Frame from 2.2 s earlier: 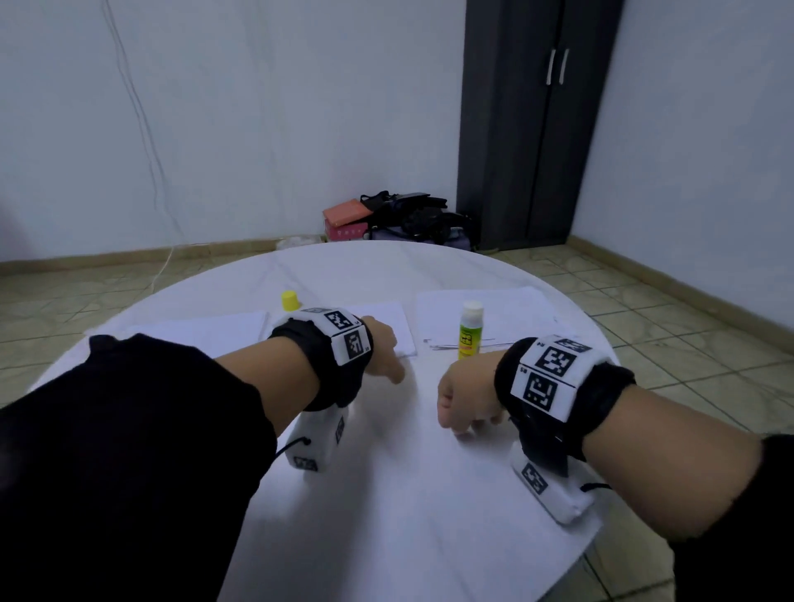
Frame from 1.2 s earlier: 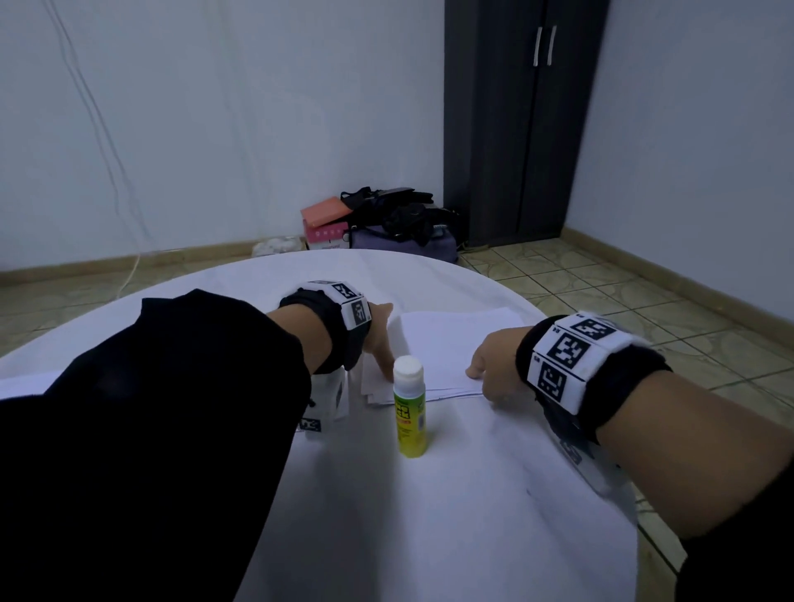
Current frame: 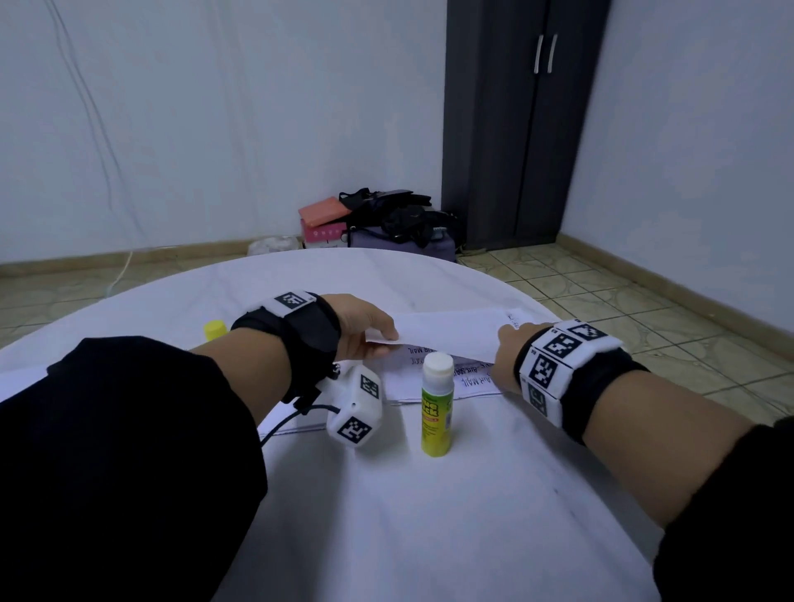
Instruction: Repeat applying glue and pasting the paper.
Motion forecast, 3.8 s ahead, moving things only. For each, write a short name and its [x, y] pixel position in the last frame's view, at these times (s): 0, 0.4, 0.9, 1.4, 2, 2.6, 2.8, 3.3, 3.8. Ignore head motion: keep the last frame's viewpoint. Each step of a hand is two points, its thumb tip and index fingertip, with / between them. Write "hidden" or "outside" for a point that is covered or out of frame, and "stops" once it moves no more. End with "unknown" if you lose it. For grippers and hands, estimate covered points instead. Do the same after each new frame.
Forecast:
yellow glue stick: [437, 405] [437, 405] [437, 405] [410, 389] [124, 446] [341, 424] [351, 404] [116, 521] outside
blank white paper sheet: [449, 333] [347, 356] [186, 568] outside outside stops
left hand: [392, 342]/[397, 332] [264, 356]/[262, 342] outside/[118, 523] outside/[163, 557] outside/[186, 549] outside/[180, 554] outside/[179, 526] outside/[165, 492] outside/[168, 501]
right hand: [500, 365]/[503, 351] [501, 410]/[498, 369] [430, 452]/[471, 438] [399, 411]/[415, 408] [100, 441]/[137, 435] [313, 426]/[350, 418] [329, 409]/[353, 401] [53, 560]/[132, 524] outside

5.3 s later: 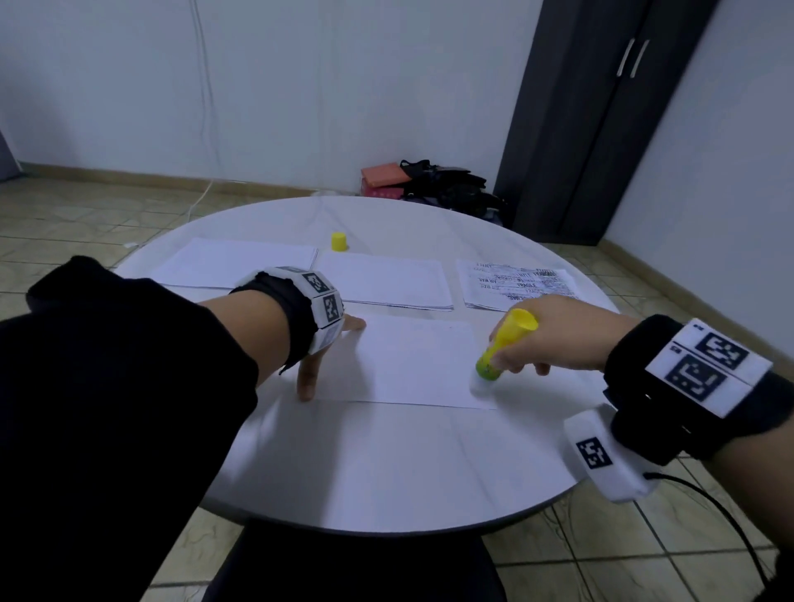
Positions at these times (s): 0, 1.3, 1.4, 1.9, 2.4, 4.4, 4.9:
yellow glue stick: [502, 350] [508, 301] stops
blank white paper sheet: [236, 262] [236, 262] [236, 262] [236, 262] [236, 262] [213, 244] [211, 242]
left hand: [302, 381]/[333, 329] [307, 399]/[317, 322] [307, 396]/[326, 323] [297, 335]/[323, 292] [204, 286]/[201, 260] [191, 252]/[185, 259] [189, 255]/[184, 255]
right hand: [488, 363]/[497, 357] [491, 331]/[515, 330] [488, 346]/[512, 342] [364, 294]/[379, 294] [266, 278]/[277, 291] [258, 290]/[270, 283] [266, 266]/[271, 252]

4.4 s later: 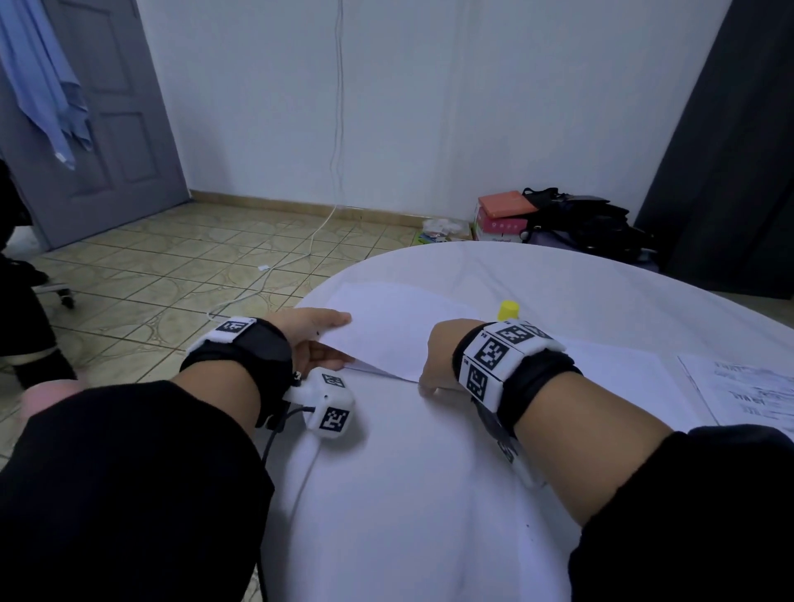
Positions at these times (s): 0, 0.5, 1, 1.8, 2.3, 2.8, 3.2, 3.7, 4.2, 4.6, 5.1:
blank white paper sheet: [387, 328] [388, 329] [401, 324] [695, 525] [695, 564] [686, 562] [683, 562] [683, 563] [680, 561] [685, 563] [700, 571]
left hand: [351, 324]/[343, 330] [349, 328]/[344, 327] [346, 329]/[343, 328] [563, 536]/[577, 500] [548, 563]/[562, 547] [548, 561]/[560, 543] [549, 562]/[561, 543] [550, 562]/[562, 545] [554, 568]/[562, 548] [548, 563]/[570, 564] [559, 601]/[561, 564]
right hand: [426, 383]/[445, 379] [439, 353]/[443, 332] [466, 333]/[466, 331] outside outside outside outside outside outside outside outside

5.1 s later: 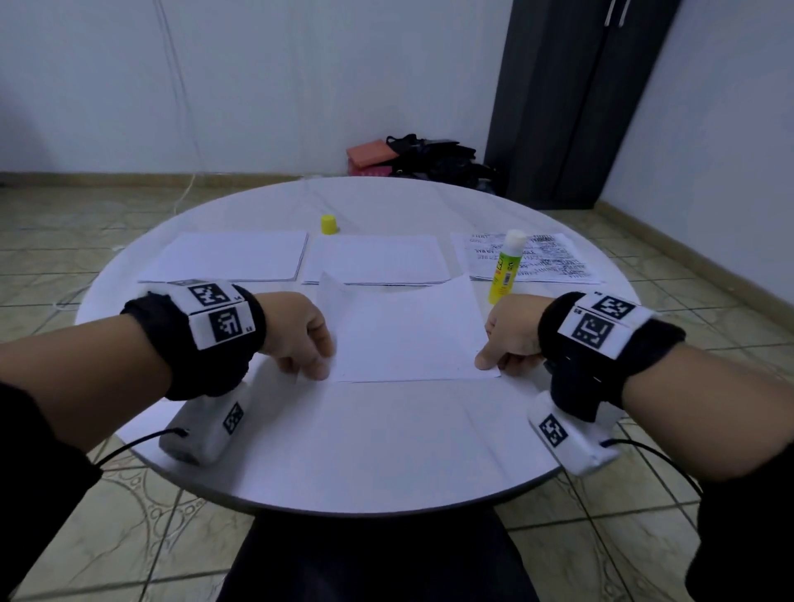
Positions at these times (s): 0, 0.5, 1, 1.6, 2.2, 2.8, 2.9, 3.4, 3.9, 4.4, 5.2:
left hand: [327, 374]/[328, 354] [326, 378]/[319, 349] [406, 341]/[376, 302] [327, 382]/[344, 307] [307, 382]/[339, 308] [308, 387]/[338, 310] [308, 387]/[340, 310] [306, 384]/[328, 296] [309, 382]/[333, 296] [307, 385]/[333, 294] [337, 352]/[338, 274]
right hand: [481, 366]/[503, 355] [479, 365]/[480, 321] [474, 365]/[469, 321] [478, 367]/[472, 323] [388, 378]/[387, 332] [470, 379]/[460, 317] [474, 383]/[458, 325] [314, 363]/[318, 342] [469, 374]/[439, 307] [499, 380]/[455, 302] [497, 380]/[445, 334]

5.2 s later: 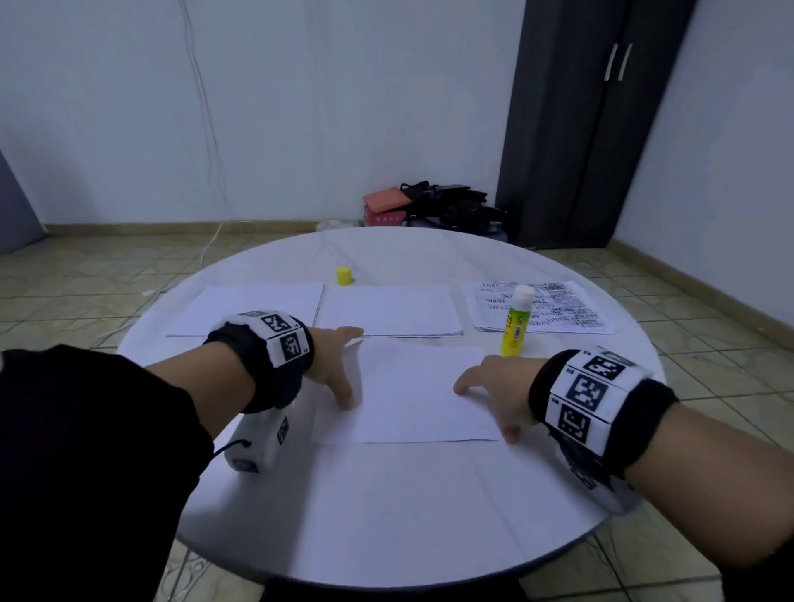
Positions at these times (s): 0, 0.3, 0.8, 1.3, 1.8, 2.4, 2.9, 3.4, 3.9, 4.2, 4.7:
blank white paper sheet: [413, 392] [407, 394] [380, 346] [386, 296] [386, 287] stops
paper sheet with black stamped words: [537, 307] [537, 307] [537, 307] [537, 307] [537, 307] [537, 307] [537, 307] [537, 307] [538, 292] [536, 288] [527, 280]
left hand: [351, 407]/[353, 327] [328, 406]/[349, 362] [304, 364]/[321, 337] [354, 334]/[337, 303] [351, 339]/[332, 329] [453, 346]/[437, 322] [482, 300]/[469, 280] [487, 291]/[483, 257] [484, 298]/[497, 297] [484, 307]/[496, 302] [486, 299]/[486, 297]
right hand: [511, 438]/[457, 388] [510, 437]/[464, 394] [445, 359]/[472, 363] [399, 322]/[439, 305] [416, 340]/[431, 327] [499, 399]/[511, 395] [545, 336]/[563, 327] [542, 333]/[558, 315] [544, 335]/[558, 319] [534, 335]/[555, 317] [512, 306]/[534, 315]

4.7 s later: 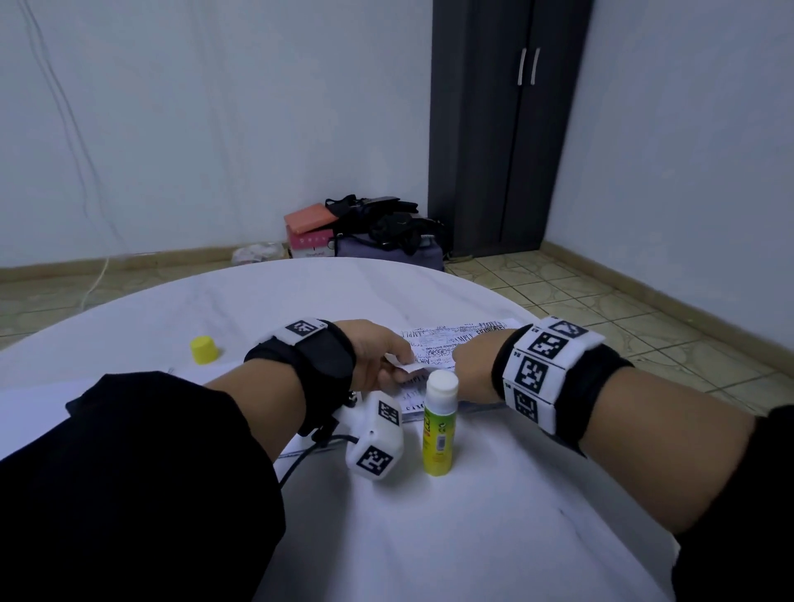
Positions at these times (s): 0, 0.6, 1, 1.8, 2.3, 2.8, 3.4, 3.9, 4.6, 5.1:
yellow glue stick: [439, 423] [439, 423] [439, 423] [439, 423] [406, 443] [76, 524] [305, 483] outside outside [370, 539]
paper sheet with black stamped words: [449, 348] [461, 339] [466, 345] outside outside outside stops
left hand: [403, 366]/[404, 361] [409, 364]/[409, 363] [401, 366]/[405, 360] [130, 525]/[158, 477] outside/[127, 598] outside outside outside/[103, 519] outside/[159, 534] outside/[174, 560]
right hand: [436, 378]/[468, 384] [524, 311]/[562, 318] [523, 386]/[525, 365] [440, 478]/[445, 424] [394, 447]/[416, 464] [76, 485]/[124, 496] [290, 461]/[334, 468] [12, 594]/[75, 579] outside [346, 518]/[388, 517]

